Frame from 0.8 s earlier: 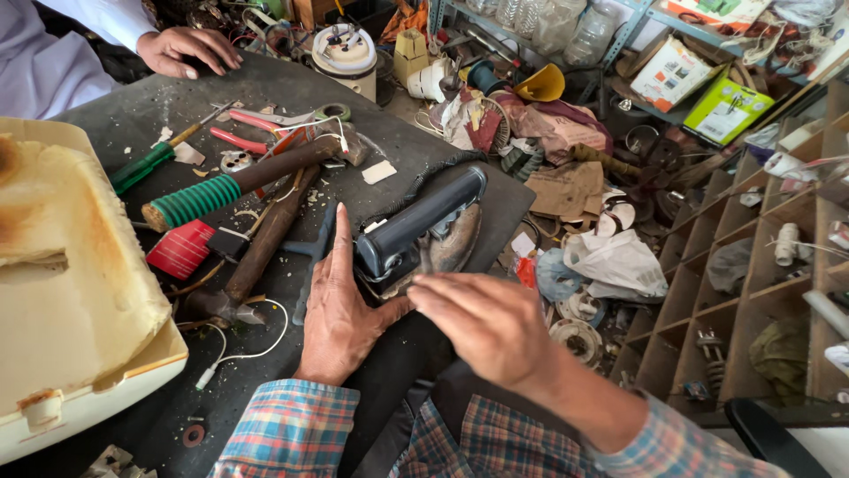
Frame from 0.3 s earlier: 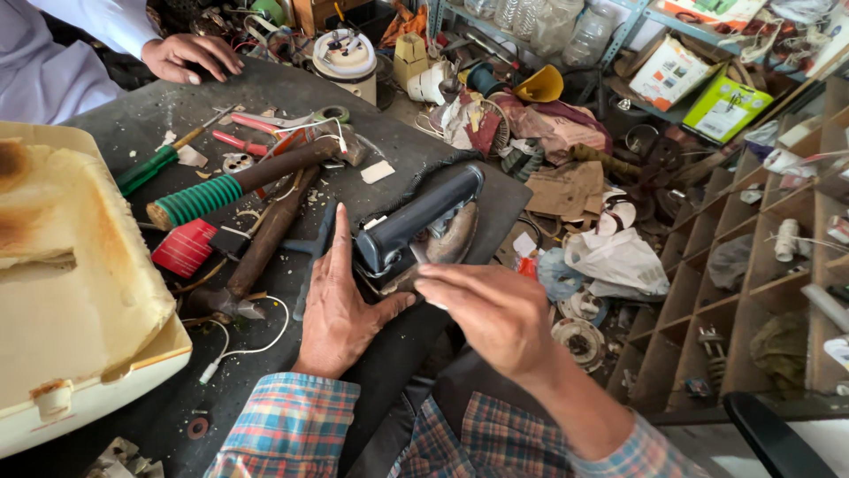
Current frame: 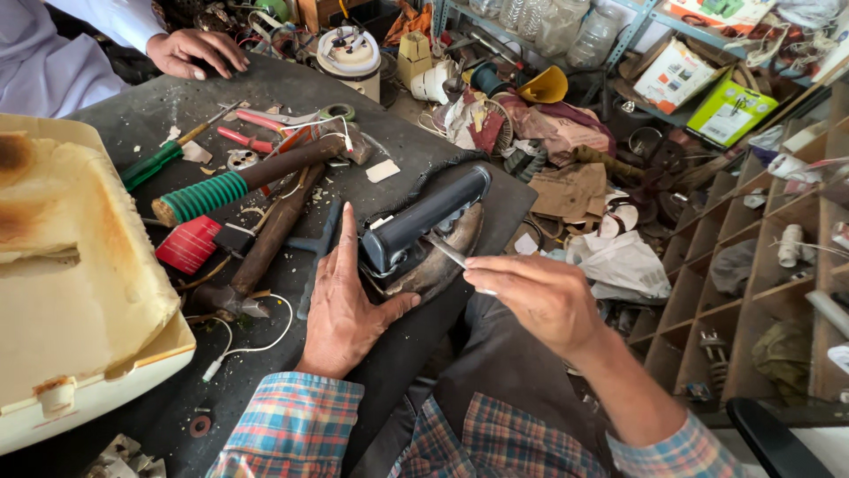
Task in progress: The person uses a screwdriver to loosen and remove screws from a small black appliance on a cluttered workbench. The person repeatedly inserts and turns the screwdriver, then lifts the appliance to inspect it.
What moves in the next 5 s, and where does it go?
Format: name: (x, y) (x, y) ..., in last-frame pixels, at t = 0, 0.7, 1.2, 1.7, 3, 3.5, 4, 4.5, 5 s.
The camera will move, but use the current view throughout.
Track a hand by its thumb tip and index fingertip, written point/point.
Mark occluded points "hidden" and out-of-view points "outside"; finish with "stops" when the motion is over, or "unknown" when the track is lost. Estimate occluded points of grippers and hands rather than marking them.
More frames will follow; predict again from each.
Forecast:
right hand: (483, 287)/(473, 274) (467, 298)/(459, 282) (420, 310)/(412, 287) (475, 299)/(463, 284) (466, 303)/(453, 289) (495, 285)/(488, 277) (482, 297)/(472, 288) (470, 305)/(457, 289) (453, 316)/(436, 290)

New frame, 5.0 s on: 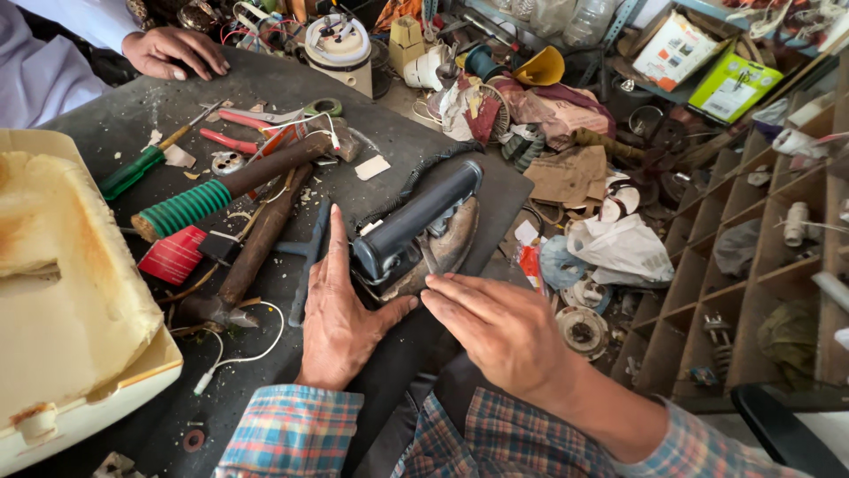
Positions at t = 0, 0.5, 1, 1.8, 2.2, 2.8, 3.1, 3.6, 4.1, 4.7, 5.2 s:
black-handled electric iron with cord: (419, 231) (422, 231) (415, 238) (415, 238) (415, 238) (415, 238) (414, 237) (421, 237) (397, 239) (388, 231) (373, 255)
slim steel spanner: (430, 260) (433, 299) (374, 302) (266, 307) (266, 307) (266, 307) (266, 307) (266, 307) (266, 307) hidden hidden
left hand: (413, 307)/(328, 211) (407, 306)/(328, 201) (344, 309)/(263, 232) (351, 312)/(277, 265) (342, 282)/(273, 249) (385, 292)/(282, 257) (408, 256)/(291, 220) (381, 246)/(291, 184) (374, 236)/(353, 158) (379, 232)/(376, 144) (369, 215)/(310, 161)
right hand: (449, 316)/(431, 291) (459, 329)/(458, 321) (360, 410)/(339, 393) (440, 173)/(421, 149) (424, 155)/(414, 138) (519, 164)/(517, 146) (506, 168)/(501, 152) (497, 229)/(481, 201) (508, 331)/(518, 312) (476, 293)/(463, 246) (376, 353)/(381, 275)

